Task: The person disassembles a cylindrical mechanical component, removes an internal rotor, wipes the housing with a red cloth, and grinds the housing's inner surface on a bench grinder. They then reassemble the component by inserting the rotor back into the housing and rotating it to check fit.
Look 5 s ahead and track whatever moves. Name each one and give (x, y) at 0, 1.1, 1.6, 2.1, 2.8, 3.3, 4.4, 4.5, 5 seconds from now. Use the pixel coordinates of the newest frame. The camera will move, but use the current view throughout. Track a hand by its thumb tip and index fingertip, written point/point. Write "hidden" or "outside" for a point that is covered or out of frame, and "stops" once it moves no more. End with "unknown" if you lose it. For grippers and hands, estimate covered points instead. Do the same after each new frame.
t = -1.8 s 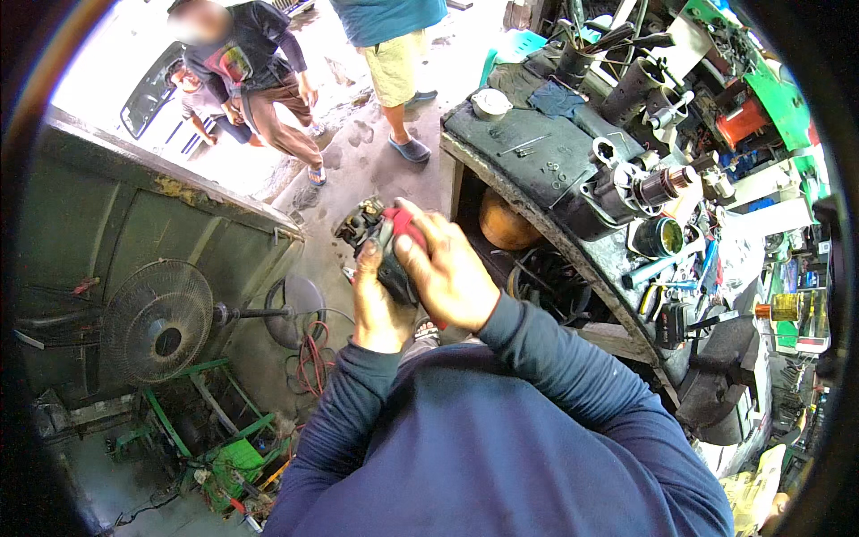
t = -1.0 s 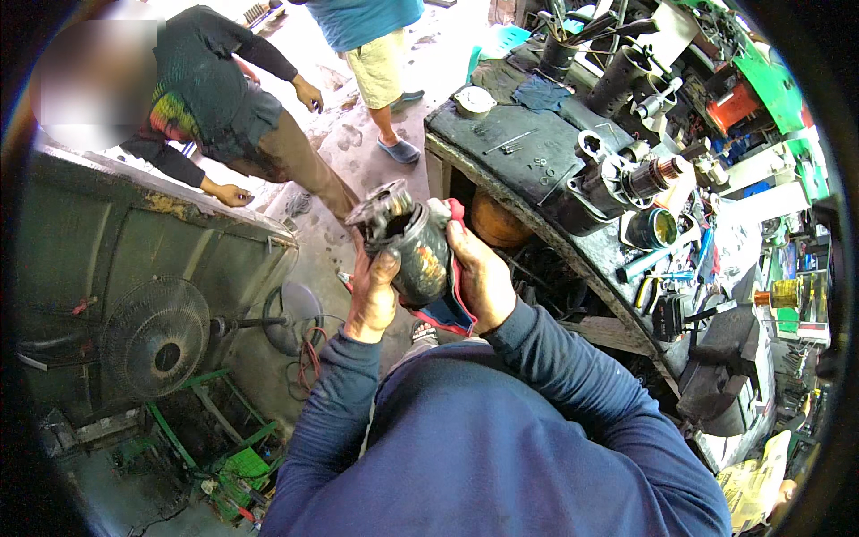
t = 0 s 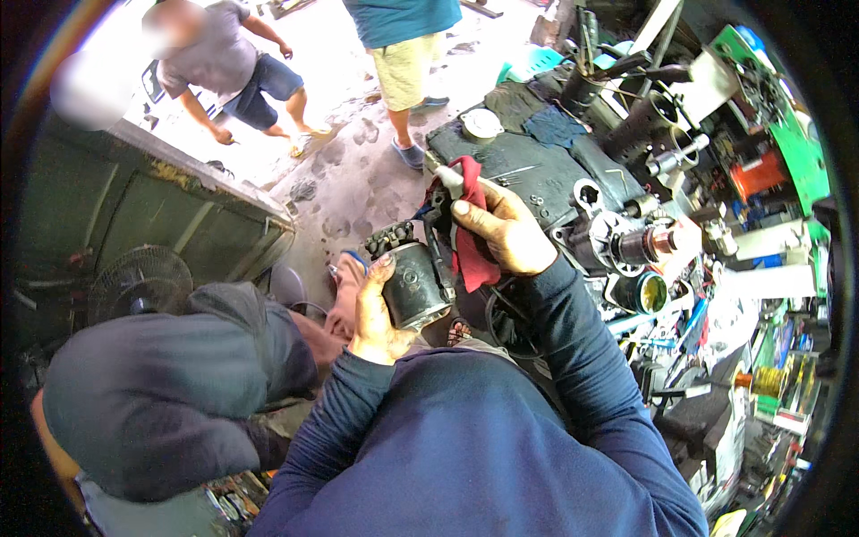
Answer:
black cylindrical motor housing with brush plate and cable: (411, 279) (317, 213) (327, 342) hidden hidden hidden (253, 168) (255, 136) (305, 44)
red cloth: (468, 231) (406, 193) (391, 186) (398, 180) (368, 177) (345, 154) (341, 60) (352, 56) (396, 65)
left hand: (381, 257)/(412, 247) (341, 231)/(304, 189) (331, 331)/(328, 337) (362, 366)/(357, 378) (301, 266)/(297, 281) (302, 276)/(304, 295) (257, 160)/(253, 174) (259, 127)/(256, 140) (308, 40)/(307, 43)
right hand: (453, 202)/(434, 188) (410, 160)/(403, 172) (380, 162)/(381, 173) (385, 154)/(395, 168) (348, 161)/(367, 172) (326, 144)/(343, 153) (338, 56)/(346, 67) (349, 52)/(358, 60) (402, 62)/(408, 69)

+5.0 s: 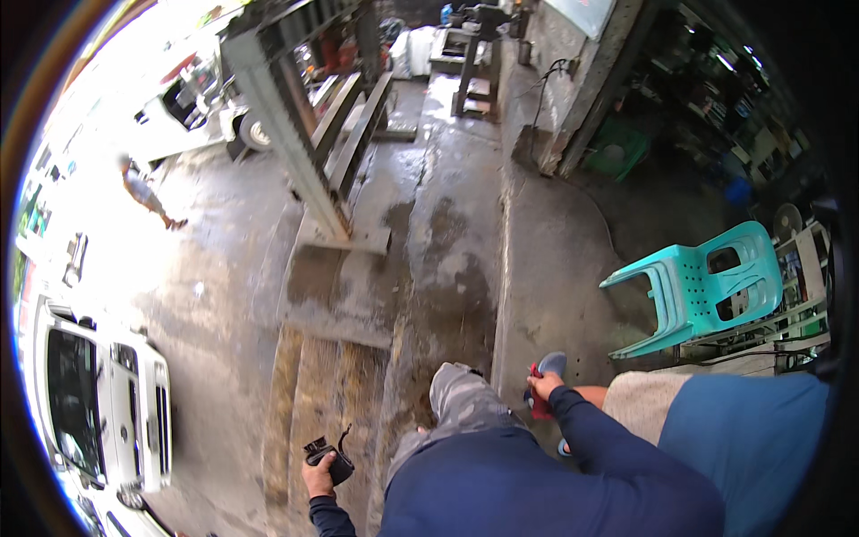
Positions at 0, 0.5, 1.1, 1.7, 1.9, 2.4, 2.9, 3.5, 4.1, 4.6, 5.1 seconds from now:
black cylindrical motor housing with brush plate and cable: (330, 462) (399, 198) (449, 72) (453, 38) (447, 34) (449, 20) (455, 18) (448, 22) stops
red cloth: (537, 396) (477, 246) (526, 178) (508, 68) (505, 55) (498, 42) stops
left hand: (330, 453)/(321, 449) (398, 194)/(396, 189) (451, 67)/(451, 72) (454, 33)/(451, 39) (448, 29)/(445, 36) (449, 15)/(446, 21) (456, 15)/(454, 20) (456, 21)/(448, 20) stops
right hand: (528, 379)/(539, 381) (466, 238)/(473, 243) (523, 169)/(527, 179) (503, 65)/(509, 71) (500, 53)/(509, 57) (495, 40)/(503, 46) (483, 44)/(485, 43) (462, 22)/(460, 27) stops

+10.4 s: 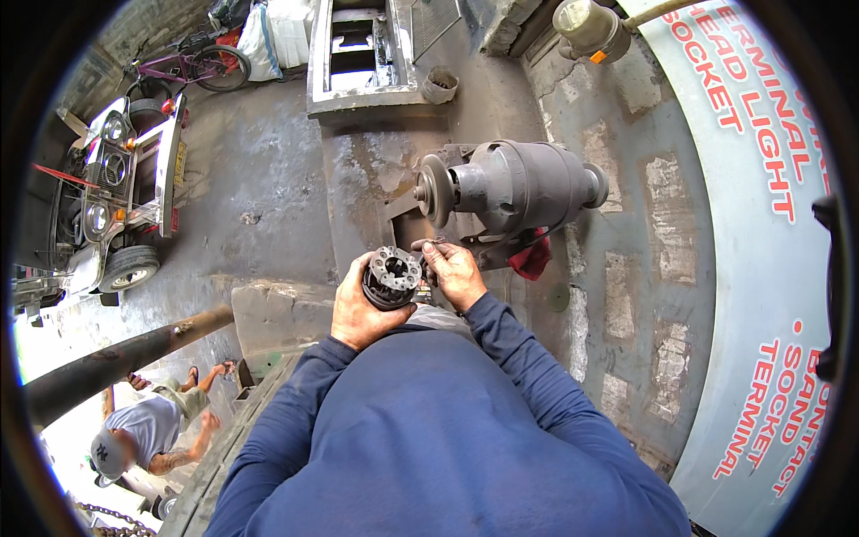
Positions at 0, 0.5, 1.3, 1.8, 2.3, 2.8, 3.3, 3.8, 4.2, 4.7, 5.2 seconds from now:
black cylindrical motor housing with brush plate and cable: (391, 279) (381, 283) (389, 281) (387, 279) (388, 277) (388, 286) (386, 285) (422, 293) (431, 274) stops
left hand: (411, 304)/(381, 255) (390, 277)/(381, 259) (383, 257)/(398, 258) (383, 256)/(396, 254) (383, 254)/(396, 252) (384, 267)/(397, 264) (384, 272)/(394, 263) (411, 276)/(418, 254) (424, 249)/(431, 238) (425, 244)/(431, 235) (426, 243)/(433, 235)
right hand: (424, 245)/(413, 250) (436, 245)/(423, 244) (429, 236)/(431, 248) (428, 236)/(431, 249) (429, 231)/(429, 245) (428, 244)/(428, 253) (430, 246)/(434, 255) (447, 272)/(423, 259) (455, 251)/(433, 244) (457, 247)/(439, 242) (459, 245)/(441, 241)

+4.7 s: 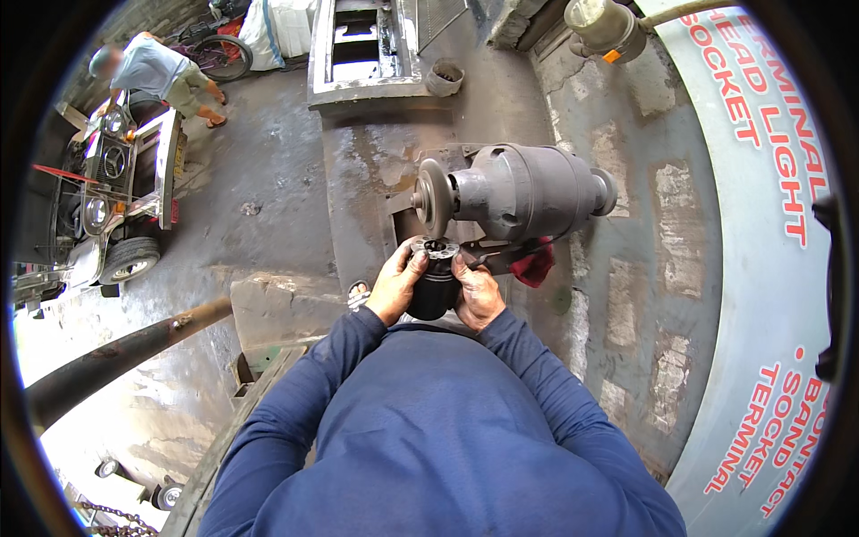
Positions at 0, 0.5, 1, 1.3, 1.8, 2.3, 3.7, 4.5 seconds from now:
black cylindrical motor housing with brush plate and cable: (434, 279) (435, 279) (434, 278) (430, 277) (425, 290) (427, 287) (425, 300) (434, 275)
left hand: (423, 252)/(430, 240) (424, 250)/(432, 241) (422, 249)/(428, 240) (419, 247)/(424, 238) (428, 297)/(409, 251) (403, 262)/(422, 254) (419, 290)/(421, 268) (431, 256)/(431, 237)
right hand: (457, 255)/(437, 248) (458, 253)/(440, 247) (455, 250)/(435, 247) (452, 246)/(431, 244) (454, 272)/(428, 268) (458, 255)/(432, 253) (443, 264)/(414, 270) (456, 248)/(433, 245)

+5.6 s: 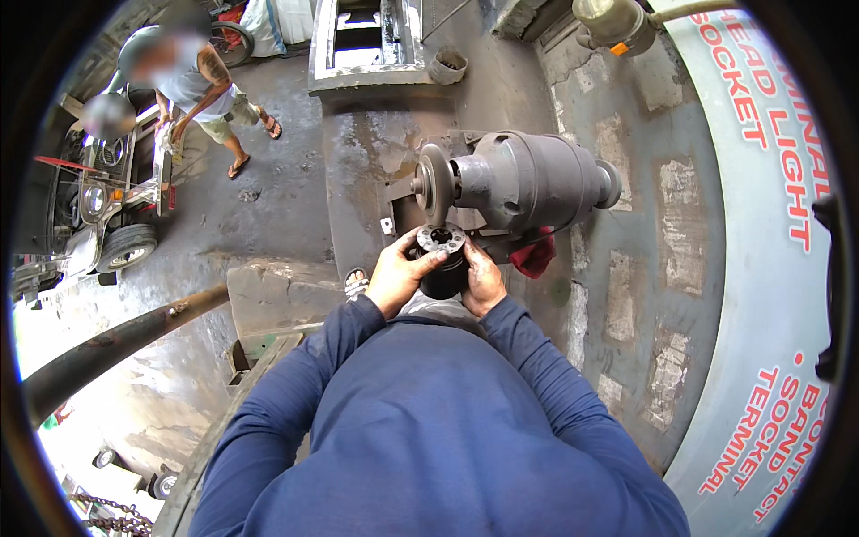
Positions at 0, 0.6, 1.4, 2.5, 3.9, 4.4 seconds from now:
left hand: (443, 255)/(432, 232) (441, 243)/(435, 223) (442, 243)/(436, 223) (437, 269)/(420, 231) (426, 270)/(415, 229) (430, 262)/(427, 238)

